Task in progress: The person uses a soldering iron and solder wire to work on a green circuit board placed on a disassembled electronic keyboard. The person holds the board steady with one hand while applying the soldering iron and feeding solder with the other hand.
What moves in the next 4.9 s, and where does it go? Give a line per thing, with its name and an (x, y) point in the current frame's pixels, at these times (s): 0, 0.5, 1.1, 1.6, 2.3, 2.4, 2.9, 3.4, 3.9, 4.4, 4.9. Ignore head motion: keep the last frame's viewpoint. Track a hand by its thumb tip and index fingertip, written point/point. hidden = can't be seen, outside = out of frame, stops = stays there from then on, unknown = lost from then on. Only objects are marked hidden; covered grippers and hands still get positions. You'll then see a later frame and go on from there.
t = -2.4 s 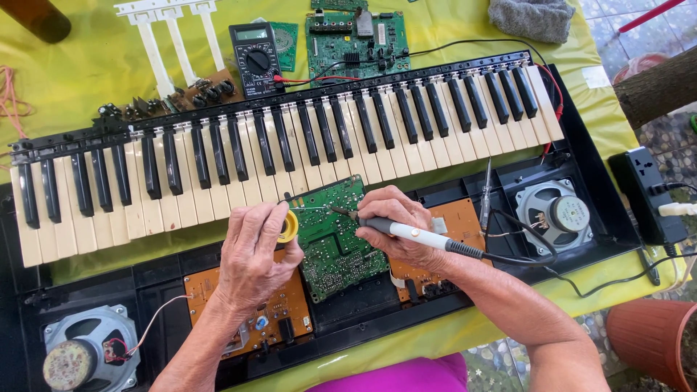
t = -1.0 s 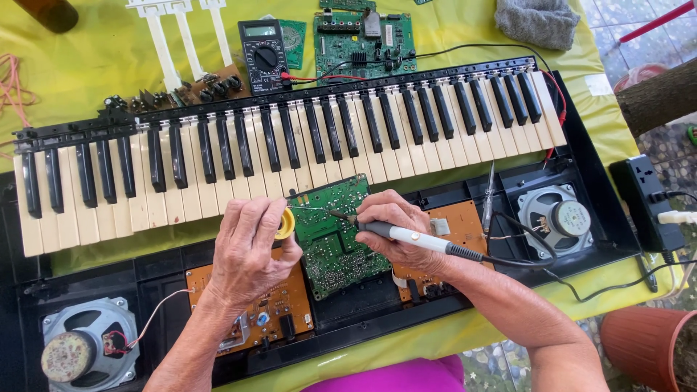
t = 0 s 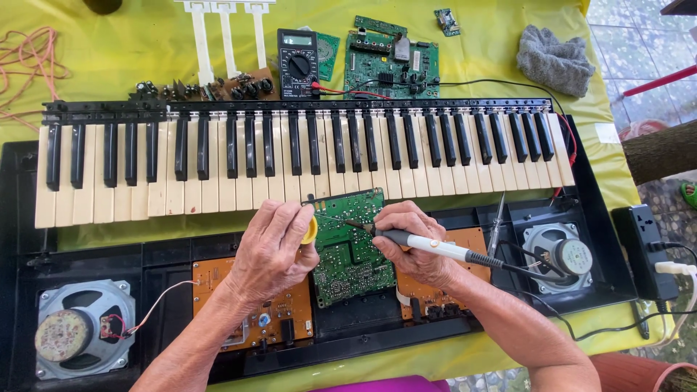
white and grey soldering iron: (423, 243) (425, 243) (422, 243) (424, 244) (421, 246) (420, 247) (417, 250) (439, 242) (451, 230) (447, 231) (445, 232)
yellow solder wire spool: (305, 229) (304, 229) (304, 229) (306, 232) (304, 232) (303, 232) (298, 234) (300, 230) (321, 229) (326, 230) (328, 234)
left hand: (305, 233)/(311, 209) (304, 236)/(310, 210) (305, 234)/(309, 209) (306, 239)/(312, 212) (305, 238)/(309, 212) (304, 240)/(308, 212) (299, 240)/(306, 213) (300, 237)/(308, 211) (324, 237)/(327, 212) (333, 239)/(333, 211) (336, 243)/(336, 215)
right hand: (374, 235)/(379, 225) (376, 235)/(380, 227) (374, 237)/(377, 227) (376, 237)/(380, 229) (374, 239)/(378, 231) (372, 242)/(376, 232) (367, 245)/(373, 233) (388, 232)/(394, 222) (404, 222)/(407, 218) stops

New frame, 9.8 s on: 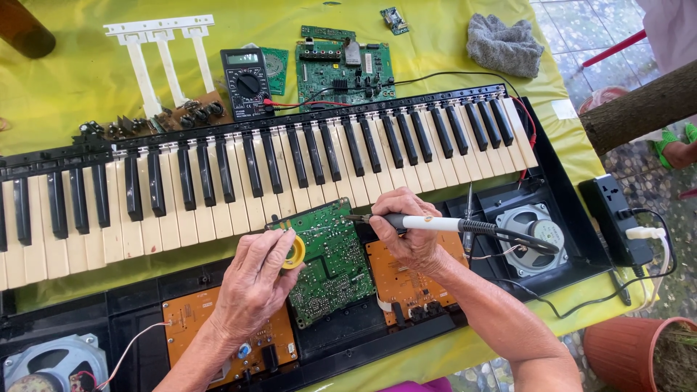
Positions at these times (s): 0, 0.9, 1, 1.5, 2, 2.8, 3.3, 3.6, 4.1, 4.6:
right hand: (373, 216)/(378, 215) (374, 217)/(378, 217) (374, 217)/(379, 218) (376, 219)/(381, 220) (377, 216)/(382, 217) (381, 211)/(386, 214) (381, 215)/(387, 218) (378, 218)/(384, 221) (373, 225)/(381, 227) (370, 230)/(379, 232)

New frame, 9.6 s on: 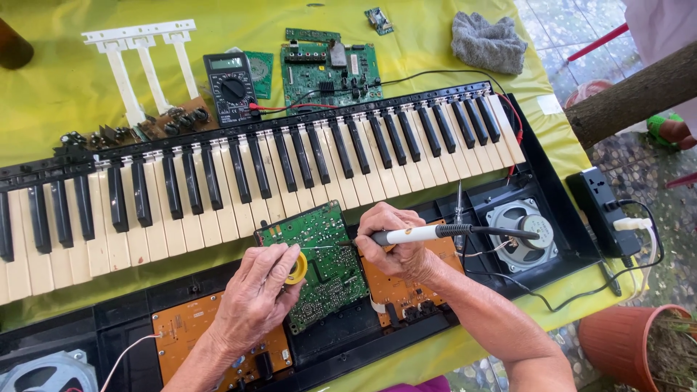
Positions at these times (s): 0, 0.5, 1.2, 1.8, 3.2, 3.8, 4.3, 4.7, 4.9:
white and grey soldering iron: (401, 235) (399, 237) (397, 241) (398, 241) (392, 249) stops
left hand: (302, 273)/(297, 246) (302, 273)/(297, 247) (300, 273)/(295, 248) (296, 273)/(292, 247) (286, 273)/(287, 250) stops
right hand: (357, 235)/(364, 237) (355, 238)/(364, 241) (354, 243)/(361, 244) (354, 242)/(360, 243) (347, 252)/(354, 249) (348, 250)/(353, 246) stops

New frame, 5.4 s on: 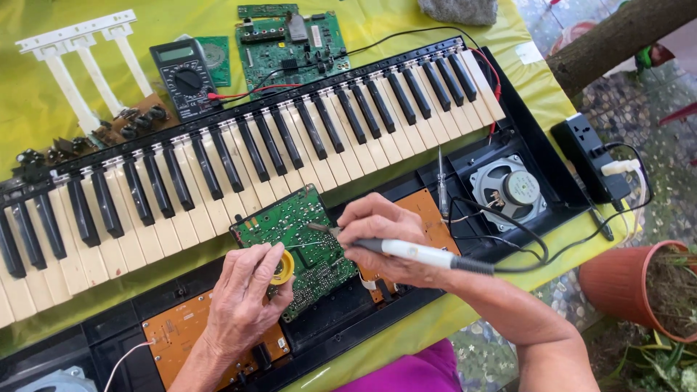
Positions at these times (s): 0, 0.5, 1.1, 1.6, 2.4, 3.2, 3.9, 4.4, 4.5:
white and grey soldering iron: (401, 248) (439, 276) (439, 290) (429, 297) (413, 302) (405, 300) stops
yellow solder wire spool: (279, 267) (292, 268) (296, 265) (292, 263) (285, 262) stops
left hand: (289, 269)/(279, 244) (300, 275)/(294, 248) (302, 268)/(302, 244) (299, 270)/(299, 251) (294, 268)/(290, 256) stops
right hand: (343, 254)/(342, 240) (389, 260)/(387, 256) (380, 274)/(395, 258) (379, 274)/(389, 263) (368, 284)/(373, 275) (361, 283)/(364, 273) (362, 287)/(365, 274) stops

